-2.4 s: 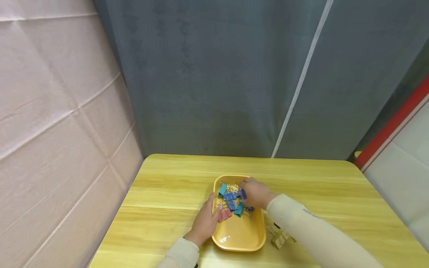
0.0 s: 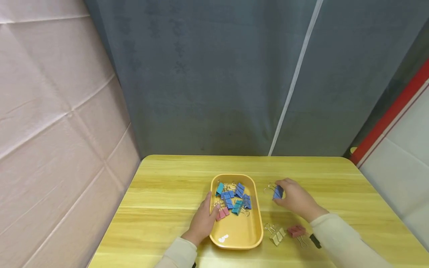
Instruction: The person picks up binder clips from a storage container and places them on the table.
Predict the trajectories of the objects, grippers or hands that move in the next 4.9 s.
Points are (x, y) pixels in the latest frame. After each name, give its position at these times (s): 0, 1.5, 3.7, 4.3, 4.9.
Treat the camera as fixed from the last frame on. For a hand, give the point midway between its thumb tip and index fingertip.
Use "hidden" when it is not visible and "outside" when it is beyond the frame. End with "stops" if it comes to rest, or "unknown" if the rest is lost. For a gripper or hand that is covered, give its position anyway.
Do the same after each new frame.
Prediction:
blue binder clip: (278, 193) (303, 210) hidden (319, 234) (318, 234)
right hand: (276, 194) (302, 211) unknown

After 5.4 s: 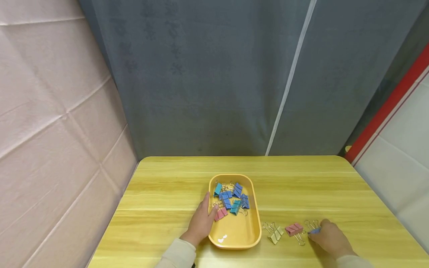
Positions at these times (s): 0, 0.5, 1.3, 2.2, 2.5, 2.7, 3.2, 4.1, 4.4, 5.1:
right hand: (318, 234) (317, 234) (313, 217) (278, 201) (267, 198) (259, 198) (242, 201) (230, 208) stops

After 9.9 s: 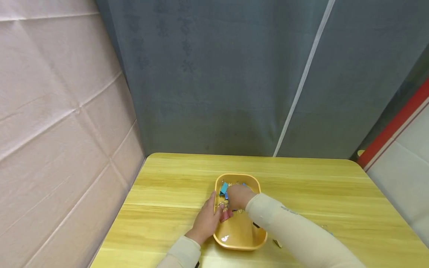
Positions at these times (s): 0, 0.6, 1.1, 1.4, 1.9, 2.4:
teal binder clip: hidden hidden (239, 192) (243, 191) (255, 193) (266, 194)
right hand: (231, 210) (232, 204) (239, 198) (242, 196) (256, 198) (270, 199)

